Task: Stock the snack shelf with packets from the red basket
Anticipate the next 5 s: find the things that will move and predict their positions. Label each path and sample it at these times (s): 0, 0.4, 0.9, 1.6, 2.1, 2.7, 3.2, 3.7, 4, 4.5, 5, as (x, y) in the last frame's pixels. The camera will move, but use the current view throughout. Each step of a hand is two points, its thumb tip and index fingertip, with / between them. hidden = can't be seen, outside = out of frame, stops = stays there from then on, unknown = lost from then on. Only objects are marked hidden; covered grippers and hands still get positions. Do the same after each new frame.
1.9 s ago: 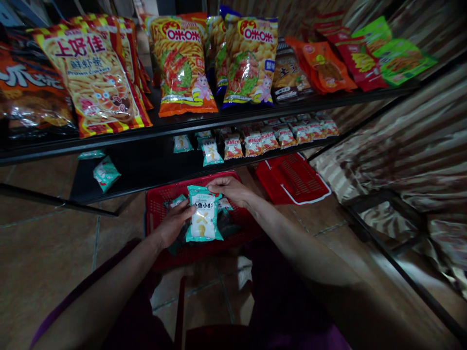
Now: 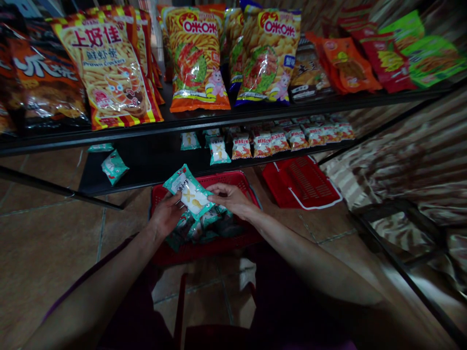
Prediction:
teal and white snack packet: (190, 193) (189, 191) (193, 197) (190, 195) (189, 192) (191, 195) (187, 197) (200, 217) (205, 217) (204, 216) (191, 202)
right hand: (207, 199)/(206, 192) (204, 198)/(210, 199) (203, 199)/(210, 201) (200, 204)/(209, 206) (203, 206)/(206, 209) (198, 218)/(198, 221) (192, 229)/(193, 228) (207, 189)/(209, 191) (206, 188)/(210, 189) (207, 188)/(209, 189) (203, 196)/(201, 196)

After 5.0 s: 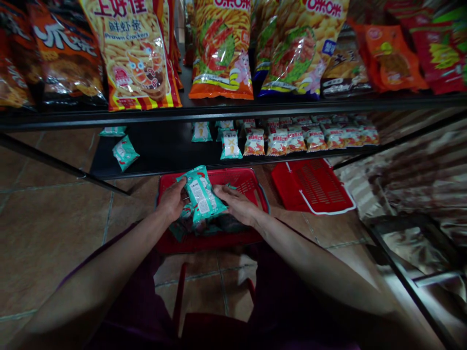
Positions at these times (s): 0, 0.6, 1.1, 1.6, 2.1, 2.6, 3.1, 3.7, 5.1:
teal and white snack packet: (201, 194) (205, 195) (209, 189) (202, 184) (202, 185) (199, 182) (200, 181) (199, 183) (196, 187)
left hand: (188, 177)/(189, 180) (189, 177)/(191, 181) (204, 187)/(206, 188) (200, 185)/(198, 186) (197, 185)/(197, 185) (196, 186)/(196, 184) (195, 183)/(196, 181) (196, 184)/(196, 183) (196, 181)/(196, 187)
right hand: (215, 189)/(211, 189) (212, 194)/(210, 194) (217, 189)/(215, 189) (215, 191)/(217, 191) (210, 200)/(218, 201) (219, 191)/(222, 194) (218, 192)/(221, 193) (221, 195)/(212, 190) (217, 197)/(215, 198)

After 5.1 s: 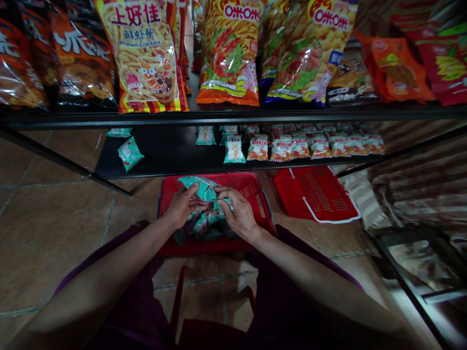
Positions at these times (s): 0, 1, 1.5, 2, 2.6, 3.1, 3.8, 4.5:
teal and white snack packet: (199, 190) (208, 189) (205, 190) (201, 190) (202, 197) (206, 192) (201, 189) (206, 183)
left hand: (199, 184)/(199, 190) (187, 177)/(183, 181) unknown
right hand: (220, 200)/(218, 202) (220, 198)/(229, 201) (216, 204)/(223, 205) (224, 192)/(224, 196) (216, 201)/(216, 200) (216, 197)/(219, 196) (210, 194)/(214, 192) (213, 187)/(217, 186)

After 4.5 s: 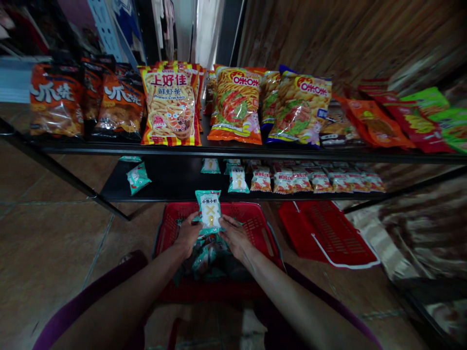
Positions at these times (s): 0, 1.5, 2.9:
teal and white snack packet: (209, 212) (213, 186) (213, 174)
left hand: (203, 224)/(201, 213) (206, 196)/(204, 189) (205, 182)/(205, 176)
right hand: (218, 218)/(221, 217) (219, 192)/(221, 190) unknown

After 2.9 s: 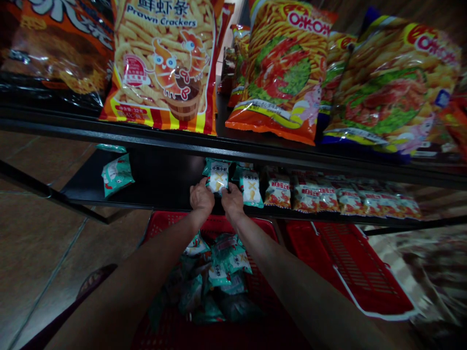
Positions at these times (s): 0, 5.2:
teal and white snack packet: (218, 178) (224, 185)
left hand: (208, 188)/(207, 179) (220, 167)/(225, 166)

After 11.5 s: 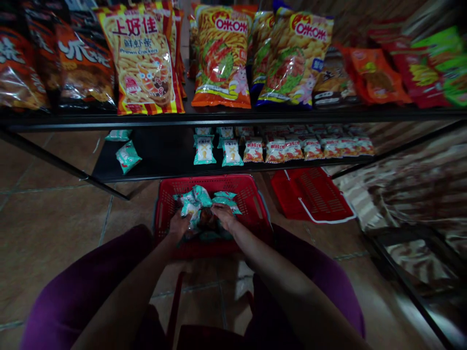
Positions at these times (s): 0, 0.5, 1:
teal and white snack packet: (192, 211) (203, 225) (208, 225)
left hand: (193, 213)/(188, 210) (203, 228)/(203, 220) (207, 229)/(208, 215)
right hand: (210, 207)/(211, 208) (208, 232)/(204, 223) (218, 230)/(214, 223)

